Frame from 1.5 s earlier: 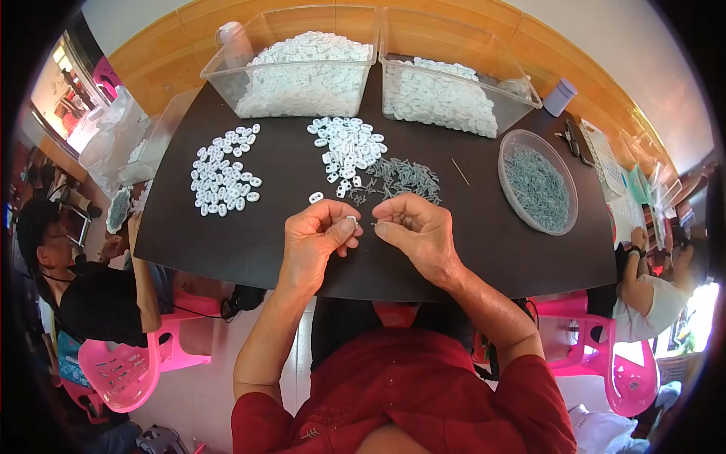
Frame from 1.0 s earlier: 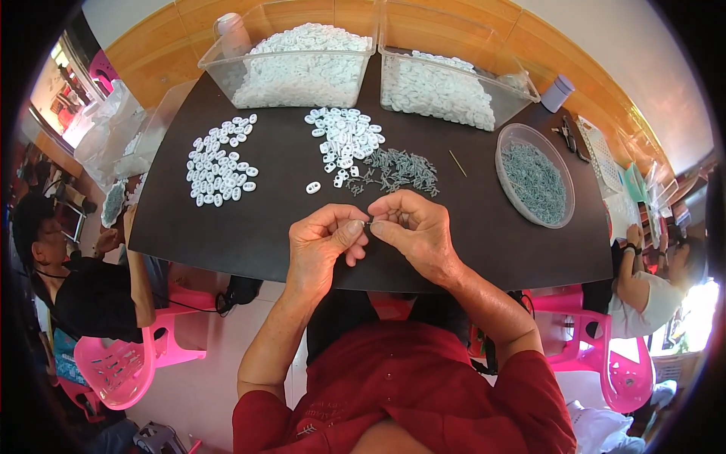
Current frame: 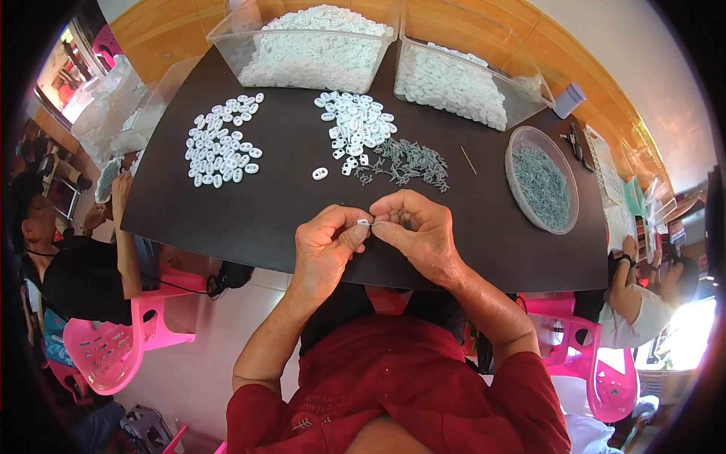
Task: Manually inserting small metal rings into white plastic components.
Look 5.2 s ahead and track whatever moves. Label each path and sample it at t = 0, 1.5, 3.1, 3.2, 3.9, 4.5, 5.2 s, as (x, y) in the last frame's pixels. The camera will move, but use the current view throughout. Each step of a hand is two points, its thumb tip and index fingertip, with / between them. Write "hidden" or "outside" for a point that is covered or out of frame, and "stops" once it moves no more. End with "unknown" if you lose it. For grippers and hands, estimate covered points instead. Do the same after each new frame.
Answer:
white oval plastic base piece: (362, 222) (315, 211) (343, 224) (344, 224) (349, 225) (355, 224) (355, 227)
small grey pin: (370, 224) (322, 210) (349, 221) (349, 222) hidden hidden hidden
white oval two-hole plastic piece: (320, 173) (315, 178) (350, 210) (350, 211) (351, 220) stops
left hand: (368, 227)/(370, 220) (318, 212)/(322, 202) (347, 225)/(350, 217) (347, 225)/(349, 216) (350, 226)/(348, 205) (342, 223)/(346, 208) (341, 222)/(344, 207)
right hand: (377, 224)/(376, 212) (329, 177)/(326, 172) (364, 212)/(357, 202) (363, 213)/(356, 202) (366, 221)/(356, 209) (362, 229)/(356, 208) (358, 231)/(356, 207)

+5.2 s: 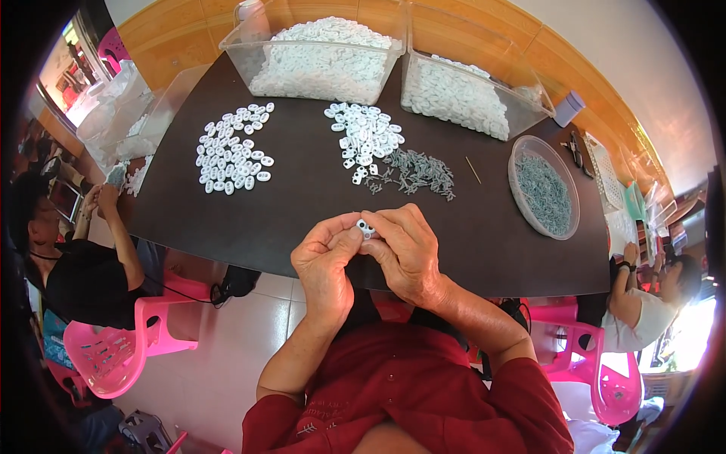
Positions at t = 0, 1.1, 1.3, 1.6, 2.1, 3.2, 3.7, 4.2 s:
white oval plastic base piece: (366, 234) (371, 237) (368, 240) (364, 243) (364, 242) (361, 254) stops
white oval two-hole plastic piece: (364, 226) (368, 232) (366, 232) (361, 235) (361, 233) (359, 244) (358, 248) (361, 253)
left hand: (353, 229)/(356, 215) (364, 239)/(363, 221) (360, 239)/(359, 223) (356, 241)/(354, 224) (356, 242)/(354, 223) (348, 253)/(352, 237) (348, 257)/(354, 243) (351, 259)/(354, 246)
right hand: (370, 238)/(368, 214) (375, 240)/(373, 218) (372, 246)/(370, 220) (369, 248)/(368, 223) (367, 245)/(369, 218) (358, 255)/(366, 234) (359, 255)/(366, 238) (361, 252)/(366, 245)

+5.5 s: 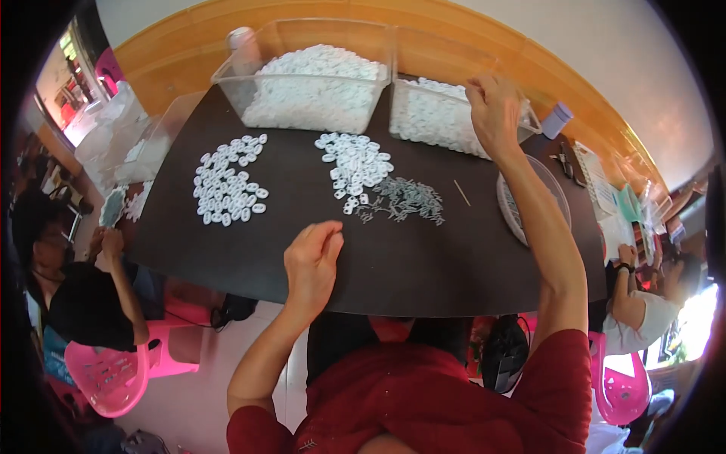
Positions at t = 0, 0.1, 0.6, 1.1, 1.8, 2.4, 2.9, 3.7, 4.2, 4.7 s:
white oval plastic base piece: (348, 209) (348, 209) hidden hidden hidden hidden (339, 238) (345, 243) stops
left hand: (339, 236)/(336, 227) (341, 222)/(334, 213) (345, 209)/(337, 203) (329, 223)/(323, 225) (365, 237)/(363, 229) (344, 245)/(339, 239) (337, 233)/(337, 236) (345, 242)/(349, 236) (339, 241)/(341, 239) (341, 243)/(343, 243)
right hand: (470, 92)/(471, 85) (448, 113)/(449, 106) (407, 194)/(406, 192) (369, 209)/(368, 207) (376, 200)/(375, 196) (386, 209)/(388, 210) (382, 207)/(383, 206) (356, 239)/(353, 234) (356, 248)/(354, 236) (356, 250)/(355, 236)

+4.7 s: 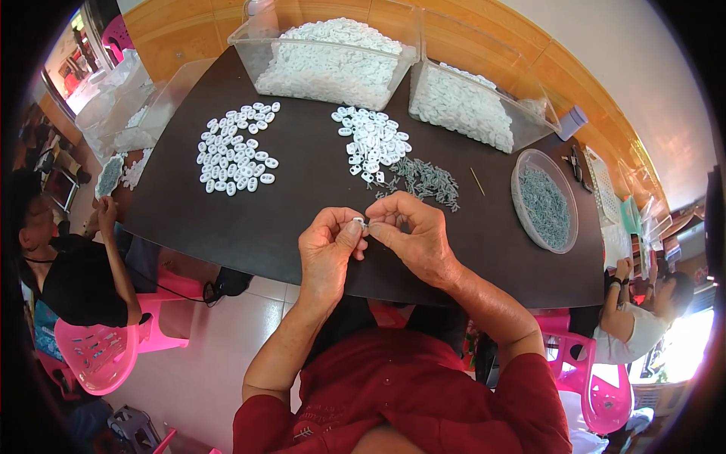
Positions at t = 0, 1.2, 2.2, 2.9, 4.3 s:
white oval plastic base piece: (358, 221) (355, 222) (349, 215) (341, 215) (360, 237)
small grey pin: (366, 224) (361, 225) (358, 215) (349, 213) (367, 232)
white oval two-hole plastic piece: hidden hidden (376, 165) (370, 208) (382, 222)
left hand: (359, 219)/(360, 220) (354, 222)/(359, 218) (346, 214)/(350, 211) (339, 214)/(343, 210) (356, 236)/(358, 229)
right hand: (374, 229)/(373, 213) (371, 225)/(369, 217) (385, 168)/(381, 161) (377, 213)/(372, 201) (386, 220)/(380, 213)

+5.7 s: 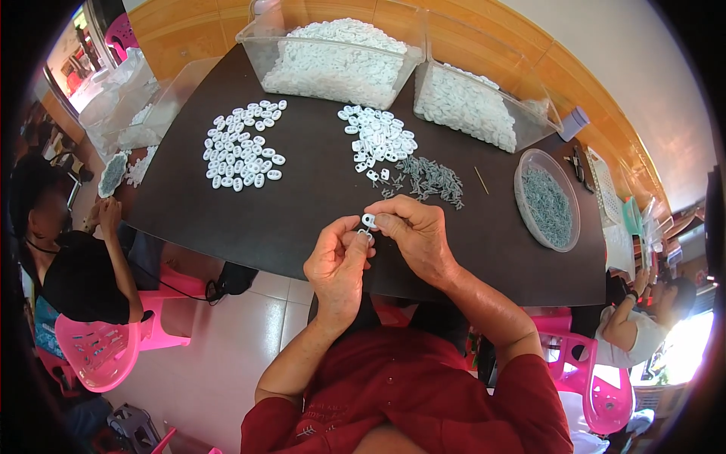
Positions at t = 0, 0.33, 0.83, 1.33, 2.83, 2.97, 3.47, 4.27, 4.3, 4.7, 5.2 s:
white oval plastic base piece: (364, 234) (365, 235) (364, 234) (366, 233) (366, 232) (365, 234) (367, 238) (365, 244) (365, 244) (364, 251) (363, 259)
white oval two-hole plastic piece: (370, 220) (366, 225) (363, 225) (365, 224) (365, 224) (364, 226) (365, 230) (363, 236) (363, 236) (363, 245) (363, 251)
left hand: (363, 236)/(358, 218) (360, 235)/(356, 218) (360, 232)/(355, 214) (362, 232)/(357, 209) (359, 232)/(361, 212) (359, 235)/(361, 214) (360, 241)/(360, 218) (354, 248)/(357, 226) (354, 248)/(356, 226) (353, 254)/(354, 235) (351, 260)/(354, 242)
right hand: (381, 217)/(371, 211) (379, 222)/(369, 215) (377, 223)/(366, 216) (379, 227)/(366, 213) (375, 240)/(371, 215) (373, 239)/(371, 213) (377, 241)/(372, 218) (368, 249)/(371, 225) (368, 250)/(371, 225) (365, 256)/(370, 234) (362, 261)/(369, 241)

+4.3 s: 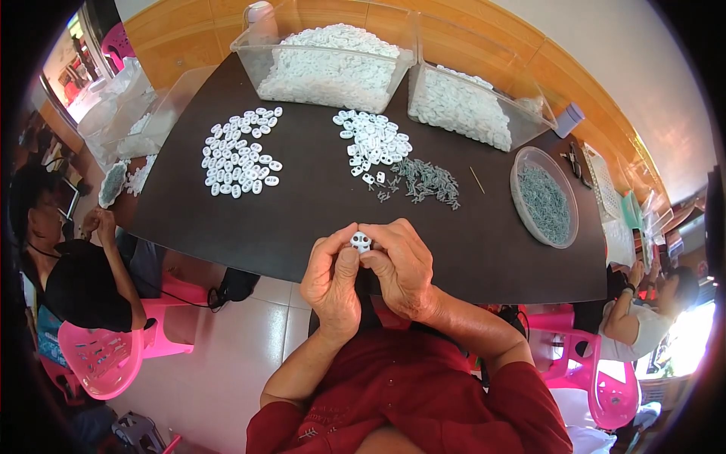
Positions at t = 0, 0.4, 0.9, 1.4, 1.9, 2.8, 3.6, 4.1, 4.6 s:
white oval plastic base piece: (362, 246) (361, 253) (361, 261) (361, 262) (360, 261) (360, 262) (362, 262) (359, 267) (363, 274)
white oval two-hole plastic piece: (360, 238) (360, 248) (359, 253) (361, 256) (359, 253) (360, 255) (362, 257) (357, 262) (363, 271)
left hand: (351, 251)/(353, 229) (350, 256)/(350, 238) (348, 263)/(351, 244) (350, 264)/(352, 248) (342, 260)/(350, 243) (345, 262)/(350, 247) (347, 258)/(354, 252) (342, 267)/(351, 256) (352, 275)/(356, 265)
right hand: (365, 252)/(367, 228) (363, 258)/(366, 236) (360, 263)/(365, 243) (361, 263)/(367, 245) (361, 264)/(364, 242) (360, 262)/(364, 244) (361, 264)/(367, 248) (356, 267)/(361, 251) (359, 274)/(366, 259)

